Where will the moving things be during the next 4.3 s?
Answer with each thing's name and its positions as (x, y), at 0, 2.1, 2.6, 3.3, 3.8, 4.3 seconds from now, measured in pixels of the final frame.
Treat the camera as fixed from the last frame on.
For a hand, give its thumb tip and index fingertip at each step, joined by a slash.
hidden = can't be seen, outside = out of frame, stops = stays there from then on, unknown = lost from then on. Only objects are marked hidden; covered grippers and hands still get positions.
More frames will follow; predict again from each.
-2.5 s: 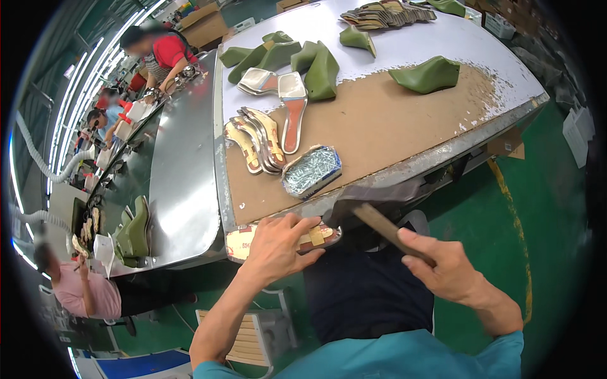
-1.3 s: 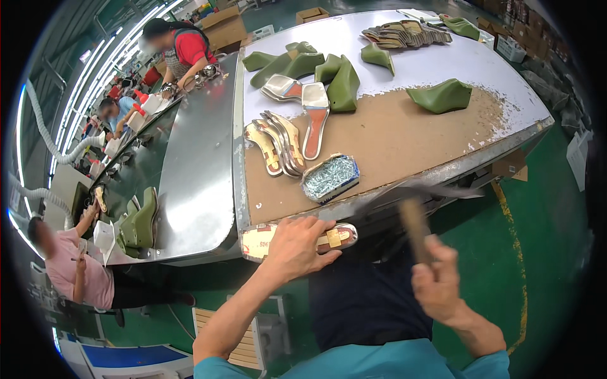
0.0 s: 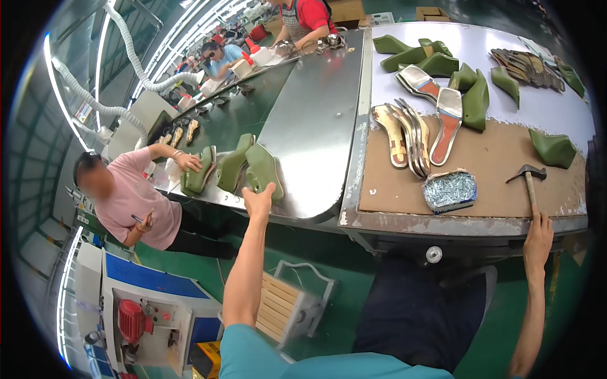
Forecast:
hammer with wooden handle: (531, 192) hidden hidden (526, 188) (533, 169) (542, 179)
green shoe last: (263, 171) hidden hidden hidden (241, 167) (241, 167)
tan and orange insole: (392, 135) hidden hidden (367, 121) (372, 127) (370, 130)
right hand: (536, 224)/(538, 204) (504, 191)/(519, 167) (513, 196)/(522, 169) (524, 228)/(529, 207) (540, 199)/(538, 180) (466, 120)/(475, 100)

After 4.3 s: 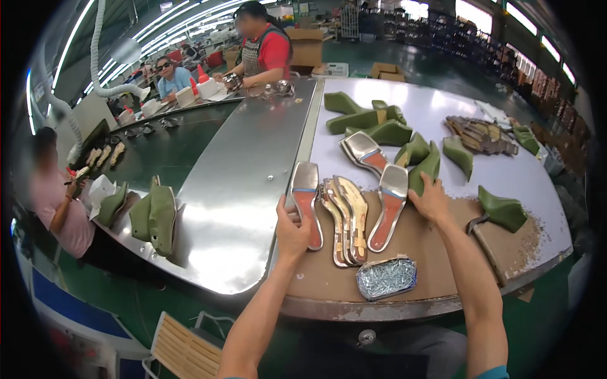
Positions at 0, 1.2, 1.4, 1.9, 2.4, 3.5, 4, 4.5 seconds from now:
hammer with wooden handle: (485, 246) (485, 246) (485, 246) (485, 246) (485, 246) (495, 270) (467, 326) (449, 317)
green shoe last: (426, 171) (405, 323) (401, 345) (329, 342) (338, 344) stops
tan and orange insole: (306, 204) (369, 262) (374, 310) (325, 325) (334, 328) stops
left hand: (309, 214)/(284, 198) (370, 311)/(405, 295) (336, 320)/(344, 262) (295, 309)/(287, 287) (379, 272)/(376, 266) (370, 329)/(372, 325) (376, 332)/(376, 328) (363, 348)/(372, 316)
right hand: (411, 194)/(425, 173) (412, 371)/(410, 329) (398, 350)/(427, 324) (361, 345)/(360, 331) (361, 343)/(357, 331) (491, 303)/(497, 282) (461, 371)/(478, 349) (453, 362)/(467, 334)

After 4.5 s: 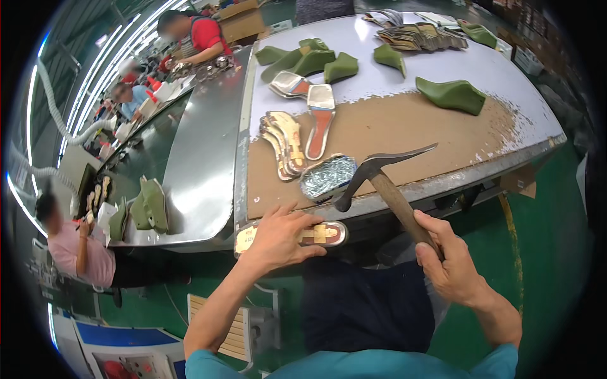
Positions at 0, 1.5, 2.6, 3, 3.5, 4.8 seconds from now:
hammer with wooden handle: (394, 199) (457, 174) (359, 223) (421, 152) stops
green shoe last: (292, 246) (294, 248) (293, 247) (321, 240) (196, 175) (171, 201)
tan and orange insole: (291, 237) (293, 239) (293, 238) (305, 234) (168, 187) hidden
left hand: (324, 251)/(322, 217) (332, 249)/(320, 222) (331, 250)/(318, 218) (321, 255)/(321, 220) (189, 169)/(167, 168) (252, 156)/(253, 145)
right hand: (417, 252)/(417, 214) (434, 257)/(443, 224) (391, 255)/(379, 231) (439, 189)/(434, 167) stops

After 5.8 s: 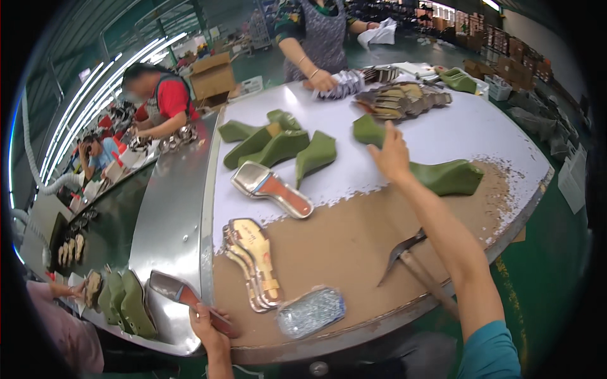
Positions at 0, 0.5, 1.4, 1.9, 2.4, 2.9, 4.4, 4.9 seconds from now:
hammer with wooden handle: (419, 272) (419, 272) (419, 272) (419, 272) (419, 272) (419, 272) (413, 366) (378, 378)
green shoe last with tan toe patch: (372, 133) (390, 168) outside outside outside stops
tan and orange insole: (193, 301) (196, 301) (239, 364) outside outside outside stops
left hand: (196, 303)/(202, 305) (207, 302)/(200, 293) outside/(314, 377) (213, 365)/(205, 348) (308, 310)/(305, 297) (313, 304)/(308, 297) (314, 372)/(315, 368) outside/(307, 360)
right hand: (374, 145)/(390, 122) (428, 161)/(427, 165) outside (317, 377)/(306, 368) (320, 374)/(301, 368) (318, 374)/(299, 370) outside outside

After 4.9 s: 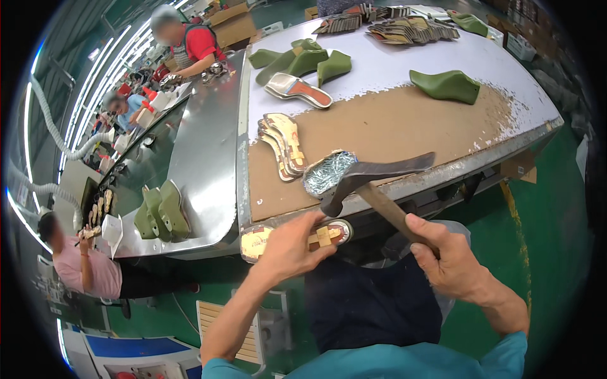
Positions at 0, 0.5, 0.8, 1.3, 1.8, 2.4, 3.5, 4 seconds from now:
hammer with wooden handle: (384, 204) (386, 222) (390, 212) (370, 221) (407, 205) (392, 215) (408, 139) (409, 138)
green shoe last with tan toe patch: (296, 248) (297, 249) (298, 249) (295, 252) (298, 250) (299, 250) (328, 240) (294, 232)
tan and orange insole: (295, 239) (296, 241) (297, 239) (295, 243) (297, 240) (298, 241) (312, 235) hidden
left hand: (332, 244)/(325, 218) (328, 251)/(322, 223) (331, 251)/(324, 223) (331, 250)/(322, 223) (332, 250)/(319, 224) (331, 250)/(319, 224) (327, 257)/(335, 222) (292, 223)/(281, 189)
right hand: (411, 251)/(407, 214) (413, 260)/(408, 229) (411, 246)/(402, 214) (402, 252)/(391, 227) (415, 252)/(418, 220) (397, 261)/(398, 229) (418, 176)/(413, 162) (424, 175)/(417, 159)

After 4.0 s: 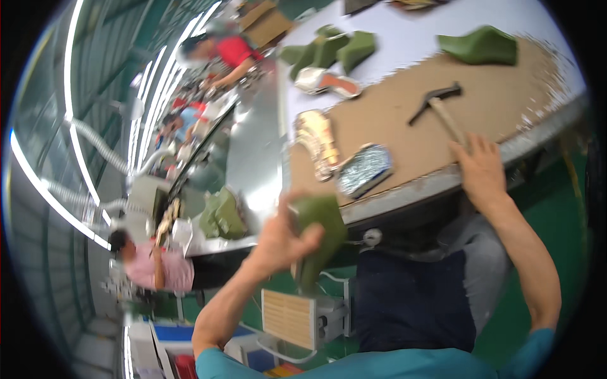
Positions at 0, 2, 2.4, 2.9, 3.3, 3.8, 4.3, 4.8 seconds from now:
hammer with wooden handle: (446, 118) (242, 247) (381, 116) (460, 95) (450, 96) (461, 94) (452, 98) (456, 105)
green shoe last: (230, 212) (218, 256) (207, 248) (216, 213) (215, 218) (215, 213) (204, 219) (199, 215)
green shoe last with tan toe patch: (318, 237) (239, 209) (239, 209) (239, 209) (239, 209) (239, 203) (217, 217) (206, 212)
left hand: (316, 229)/(304, 196) (214, 238)/(229, 232) (219, 233)/(225, 231) (242, 222)/(221, 219) (251, 226)/(241, 229) (250, 221)/(241, 225) (220, 230)/(213, 238) (338, 150)/(315, 152)
right hand: (467, 162)/(458, 143) (277, 266)/(260, 250) (407, 151)/(400, 124) (480, 118)/(475, 102) (474, 120)/(472, 106) (479, 117)/(475, 101) (472, 124)/(466, 107) (369, 103)/(373, 81)

